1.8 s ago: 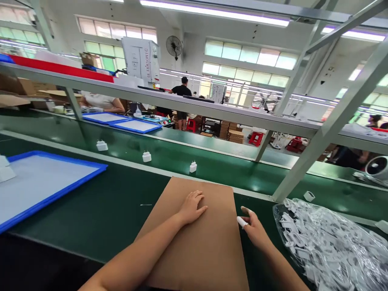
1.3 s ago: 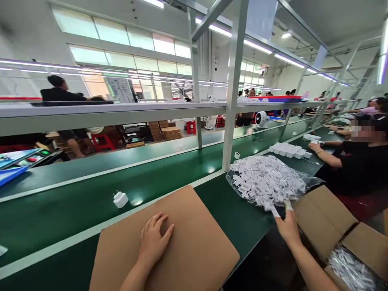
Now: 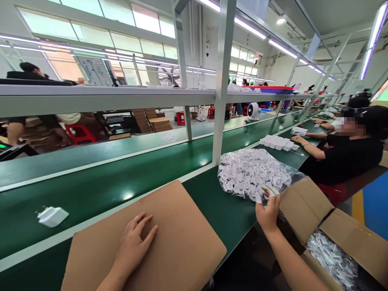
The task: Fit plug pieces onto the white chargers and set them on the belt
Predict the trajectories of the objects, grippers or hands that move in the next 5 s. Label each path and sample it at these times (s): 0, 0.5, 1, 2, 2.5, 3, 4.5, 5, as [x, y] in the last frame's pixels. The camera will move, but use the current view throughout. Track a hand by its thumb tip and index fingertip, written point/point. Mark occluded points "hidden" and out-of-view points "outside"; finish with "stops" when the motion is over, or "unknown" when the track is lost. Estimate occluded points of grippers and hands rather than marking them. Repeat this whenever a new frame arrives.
white charger body: [223, 155] [223, 155] [223, 155] [223, 155] [223, 155] [223, 155] [166, 208] [150, 218]
white two-pin plug piece: hidden hidden hidden hidden [190, 202] [192, 193] [179, 194] [167, 208]
right hand: [258, 195]/[261, 189] [217, 181]/[215, 173] [223, 179]/[225, 170] [203, 187]/[199, 184] [176, 209]/[179, 205] [183, 201]/[189, 196] [183, 192]/[184, 190] [179, 204]/[171, 205]

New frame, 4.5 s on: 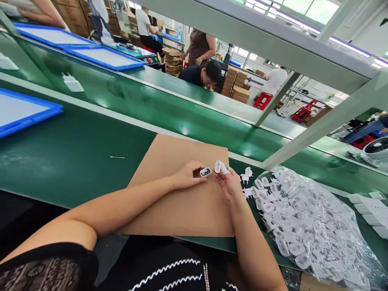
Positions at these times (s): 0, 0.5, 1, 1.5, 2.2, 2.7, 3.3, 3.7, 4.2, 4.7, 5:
white charger body: [206, 172] [196, 170] [193, 168] [188, 166] [195, 170] [212, 179] [206, 129] [198, 129] [153, 86] stops
white two-pin plug piece: [218, 167] [176, 157] [159, 151] [151, 148] [188, 163] [217, 177] [208, 127] [199, 125] [152, 79] stops
white two-pin plug piece: hidden [236, 178] [236, 178] [236, 178] [236, 178] [236, 178] [237, 167] [236, 168] [214, 173] [214, 170] [214, 169]
left hand: [207, 180]/[208, 171] [206, 178]/[206, 175] [206, 178]/[206, 175] [206, 178]/[205, 176] [203, 168]/[207, 173] [206, 173]/[210, 169] [204, 133]/[202, 129] [199, 136]/[190, 123] [208, 175]/[212, 172] [204, 178]/[211, 169] [203, 178]/[210, 169]
right hand: [220, 167]/[220, 165] [209, 172]/[204, 167] [211, 172]/[205, 171] [213, 173]/[206, 173] [213, 174]/[206, 168] [214, 175]/[209, 170] [232, 173]/[234, 164] [236, 171]/[232, 163] [214, 171]/[215, 165] [212, 174]/[213, 165] [211, 173]/[212, 166]

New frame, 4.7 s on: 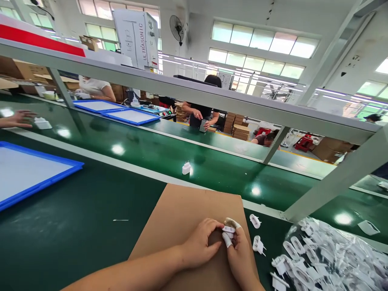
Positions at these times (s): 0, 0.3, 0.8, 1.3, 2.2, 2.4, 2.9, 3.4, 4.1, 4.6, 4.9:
right hand: [226, 235]/[226, 221] [225, 234]/[225, 222] [225, 234]/[225, 221] [225, 236]/[225, 220] [223, 241]/[223, 220] [223, 240]/[223, 219] [225, 236]/[224, 219] [230, 228]/[235, 219] [227, 233]/[224, 218] [227, 234]/[223, 220] [226, 234]/[223, 220]

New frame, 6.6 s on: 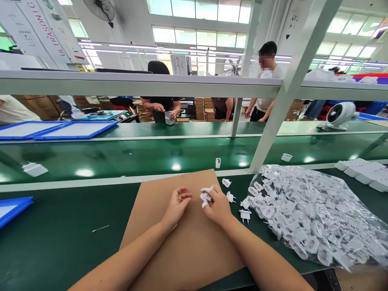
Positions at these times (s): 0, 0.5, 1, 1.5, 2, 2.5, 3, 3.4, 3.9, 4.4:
white charger body: [218, 163] [218, 163] [204, 171] [188, 207] [188, 207] [193, 206] [199, 205] [202, 203] [180, 164] [159, 164]
white two-pin plug piece: [206, 197] [202, 200] [208, 186] [211, 190] [209, 198] [210, 199] [209, 200] [207, 200] [181, 161] [158, 160]
white two-pin plug piece: [226, 183] [226, 183] [226, 183] [226, 183] [226, 183] [226, 183] [226, 183] [226, 183] [221, 185] [199, 206]
left hand: [189, 197]/[185, 189] [212, 171]/[199, 161] [204, 172]/[203, 170] [200, 213]/[199, 203] [198, 211]/[196, 209] [199, 212]/[196, 209] [200, 212]/[197, 208] [201, 213]/[200, 205] [185, 168]/[181, 166] [205, 160]/[199, 151]
right hand: [205, 202]/[201, 193] [205, 206]/[201, 200] [209, 187]/[211, 185] [200, 193]/[202, 190] [200, 203]/[192, 202] [199, 203]/[192, 202] [207, 204]/[199, 205] [204, 198]/[201, 184] [226, 188]/[221, 183] [200, 205]/[200, 200]

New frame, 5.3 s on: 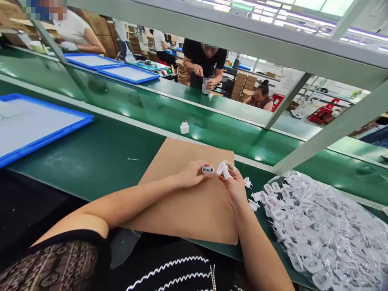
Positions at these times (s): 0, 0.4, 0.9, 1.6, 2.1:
white charger body: [207, 171] [204, 176] [201, 175] [202, 176] [211, 173]
white two-pin plug piece: [221, 168] [219, 174] [210, 176] [212, 176] [211, 169]
left hand: [209, 174]/[211, 169] [210, 185]/[211, 178] [210, 183]/[209, 181] [210, 184]/[208, 182] [213, 176]/[213, 171]
right hand: [223, 169]/[224, 163] [216, 173]/[218, 169] [213, 179]/[206, 174] [220, 182]/[215, 181] [214, 175]/[218, 163]

